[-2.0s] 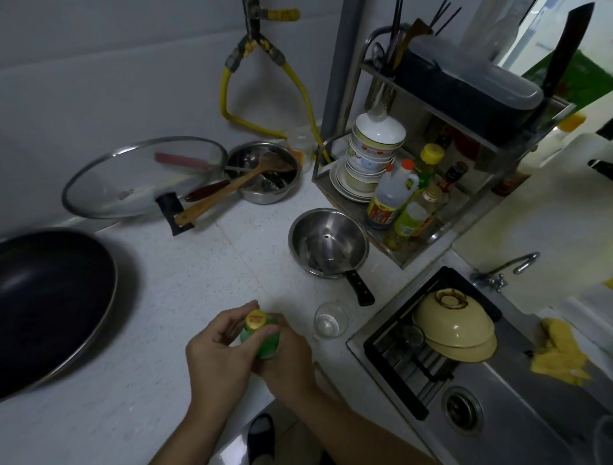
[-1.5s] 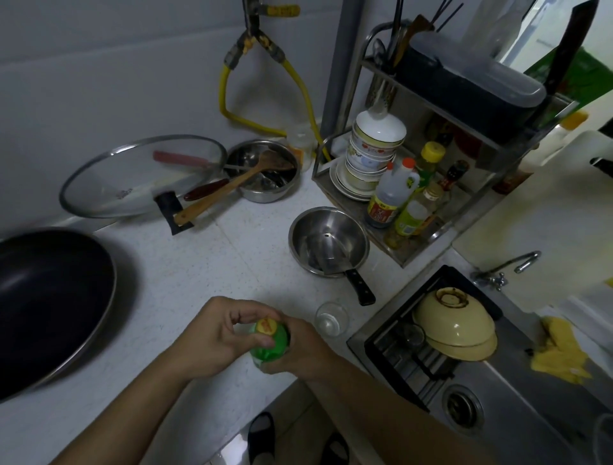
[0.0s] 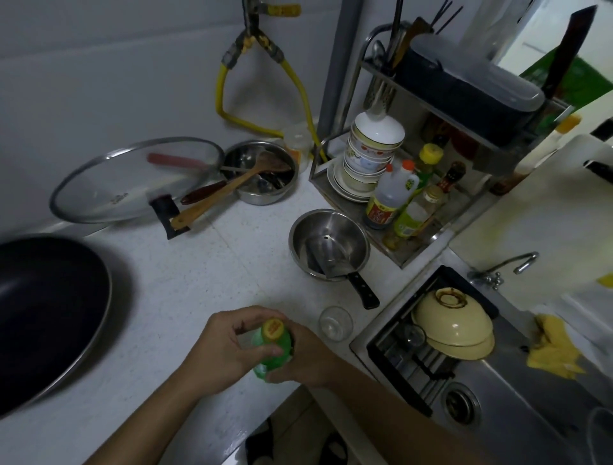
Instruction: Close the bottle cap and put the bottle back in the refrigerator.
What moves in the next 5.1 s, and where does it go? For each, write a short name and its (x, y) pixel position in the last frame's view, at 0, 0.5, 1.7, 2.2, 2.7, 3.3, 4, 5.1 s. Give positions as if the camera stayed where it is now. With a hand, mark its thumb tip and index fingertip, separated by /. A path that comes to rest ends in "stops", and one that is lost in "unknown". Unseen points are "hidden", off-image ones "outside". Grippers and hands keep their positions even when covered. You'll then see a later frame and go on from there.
yellow bottle cap: (273, 330) (273, 314) hidden hidden hidden hidden hidden hidden
left hand: (282, 349)/(285, 317) (241, 377)/(230, 332) unknown

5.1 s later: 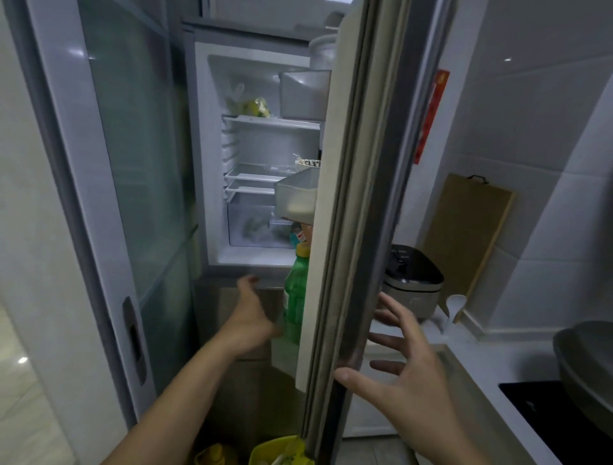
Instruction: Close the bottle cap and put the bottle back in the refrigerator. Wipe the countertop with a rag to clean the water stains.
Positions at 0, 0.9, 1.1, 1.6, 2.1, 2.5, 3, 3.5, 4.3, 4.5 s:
steel refrigerator door with stickers: (364, 211) (288, 169) (284, 158) (288, 153) (289, 153) (289, 156) (289, 156) (289, 156) hidden hidden
left hand: (289, 329)/(264, 273) (230, 267)/(220, 198) (238, 268)/(232, 198) (253, 250)/(252, 201) (256, 231)/(253, 196) (272, 231)/(269, 201) (355, 275)/(358, 251) (502, 351)/(504, 320) outside outside
right hand: (336, 381)/(379, 290) (307, 265)/(312, 218) (316, 262)/(314, 216) (314, 246)/(308, 212) (307, 234)/(306, 201) (309, 235)/(312, 206) (374, 281)/(383, 268) (536, 371)/(548, 348) outside unknown

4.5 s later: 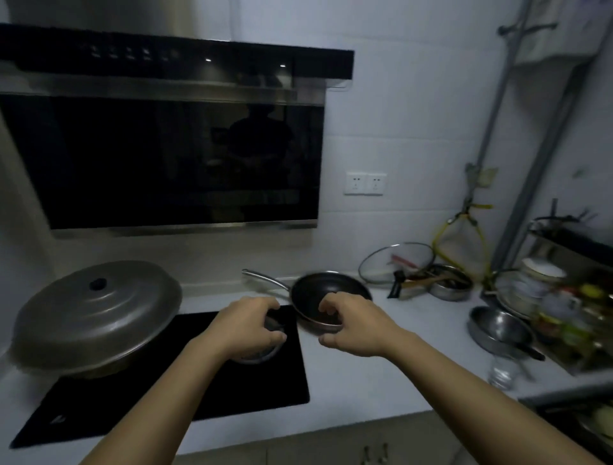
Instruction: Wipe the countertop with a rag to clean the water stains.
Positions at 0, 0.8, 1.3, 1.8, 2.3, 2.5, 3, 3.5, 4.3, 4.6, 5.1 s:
small clear drinking glass: (503, 372) (503, 372) (503, 372) (503, 372) (504, 371) (503, 377) (487, 364) (399, 356) (360, 364) stops
left hand: (288, 337)/(282, 308) (422, 328)/(425, 301) (510, 348)/(506, 322) (504, 350)/(495, 325) (506, 380)/(507, 360) (518, 382)/(506, 360) (508, 363)/(491, 349) (417, 361)/(407, 340) (379, 368)/(368, 346) (392, 355)/(346, 322) (446, 349)/(435, 335)
right hand: (318, 336)/(319, 304) (446, 341)/(456, 318) (545, 362)/(553, 342) (544, 368)/(549, 356) (524, 385)/(536, 370) (523, 394)/(529, 377) (510, 382)/(508, 368) (457, 372)/(452, 353) (443, 386)/(433, 359) (443, 385)/(434, 359) (475, 381)/(474, 363)

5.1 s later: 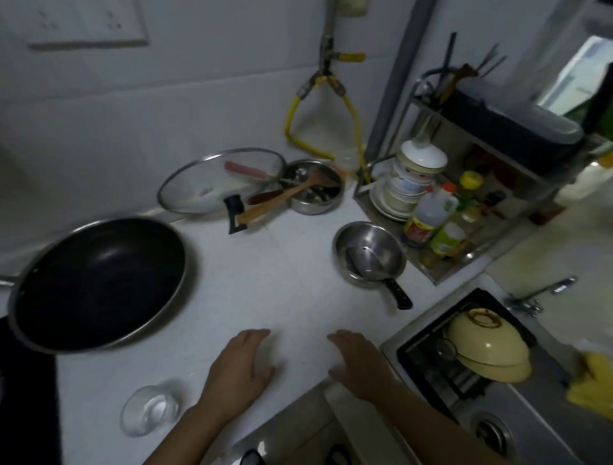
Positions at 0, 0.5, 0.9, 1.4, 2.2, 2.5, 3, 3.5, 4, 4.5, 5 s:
yellow rag: (594, 385) (594, 385) (594, 385) (595, 379) (568, 388) (503, 366) (371, 342) (339, 326) (271, 336) (198, 369) (195, 397)
left hand: (277, 363)/(268, 325) (370, 359)/(359, 325) (445, 373)/(436, 348) (513, 390)/(515, 360) (458, 380)/(458, 363) (398, 380)/(387, 362) (313, 388)/(298, 367) (276, 401)/(271, 382) (230, 452)/(231, 428) outside/(206, 447) outside/(203, 445)
right hand: (328, 364)/(330, 329) (462, 368)/(475, 360) (569, 378)/(583, 377) (593, 402)/(611, 369) (573, 385)/(576, 390) (500, 362)/(517, 361) (352, 362)/(367, 343) (328, 326)/(340, 316) (263, 341)/(268, 333) (192, 387)/(190, 350) (199, 433)/(191, 400)

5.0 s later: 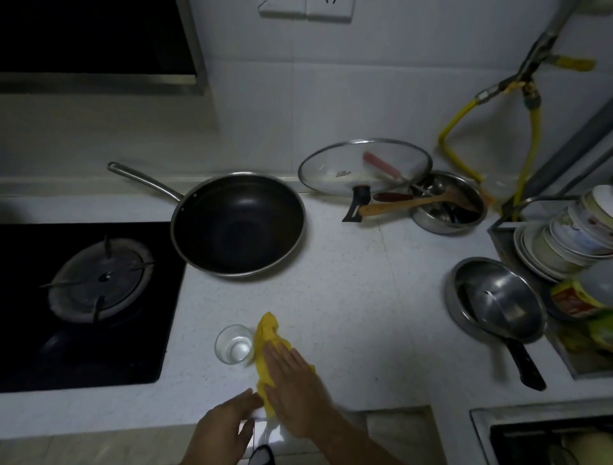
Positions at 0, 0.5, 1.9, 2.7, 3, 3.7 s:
yellow rag: (270, 355) (359, 356) (284, 325) (369, 355) (449, 353) (480, 372)
left hand: (252, 422)/(268, 402) (271, 416)/(276, 389) (261, 432)/(266, 403) (301, 408)/(305, 384) (305, 411)/(309, 387) (316, 386)/(322, 363)
right hand: (265, 388)/(266, 355) (363, 372)/(362, 364) (271, 357)/(273, 327) (382, 385)/(370, 360) (443, 366)/(438, 343) (398, 384)/(395, 353)

